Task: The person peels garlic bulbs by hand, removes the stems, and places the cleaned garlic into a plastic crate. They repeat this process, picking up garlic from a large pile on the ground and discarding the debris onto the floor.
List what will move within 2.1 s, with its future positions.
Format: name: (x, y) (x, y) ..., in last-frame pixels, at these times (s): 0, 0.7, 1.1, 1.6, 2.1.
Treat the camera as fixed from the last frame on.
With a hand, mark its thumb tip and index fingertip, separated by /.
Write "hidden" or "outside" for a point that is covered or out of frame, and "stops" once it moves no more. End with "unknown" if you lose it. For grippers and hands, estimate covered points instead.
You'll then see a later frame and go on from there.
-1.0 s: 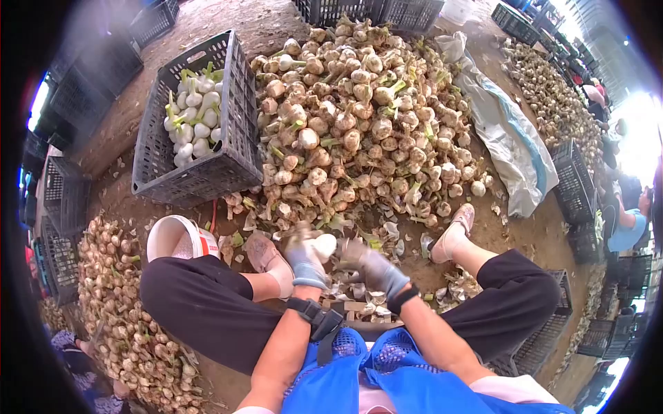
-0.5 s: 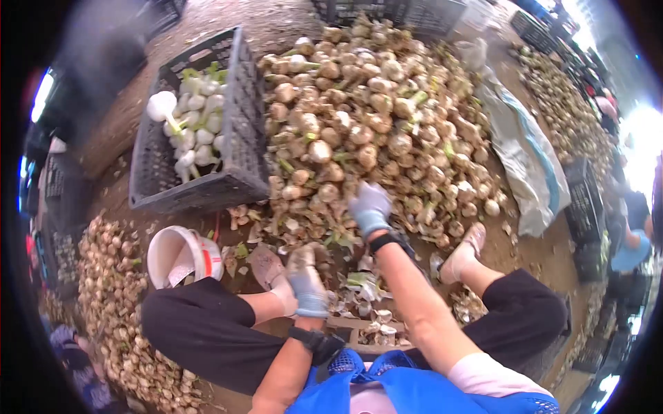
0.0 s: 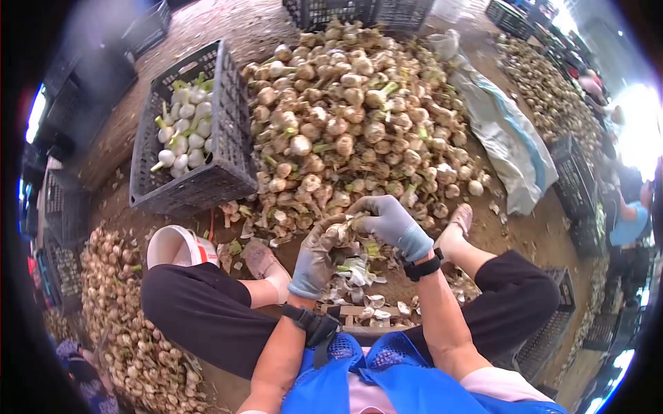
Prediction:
unpeeled garlic bulb with green stem: (343, 231) (367, 242) (351, 247) (358, 246) (362, 248)
left hand: (334, 229)/(343, 218) (356, 242)/(362, 231) (333, 235)/(341, 239) (356, 244)/(346, 228) (352, 247)/(359, 233)
right hand: (357, 224)/(351, 215) (381, 242)/(374, 238) (367, 246)/(360, 242) (372, 252)/(365, 245) (373, 249)/(365, 244)

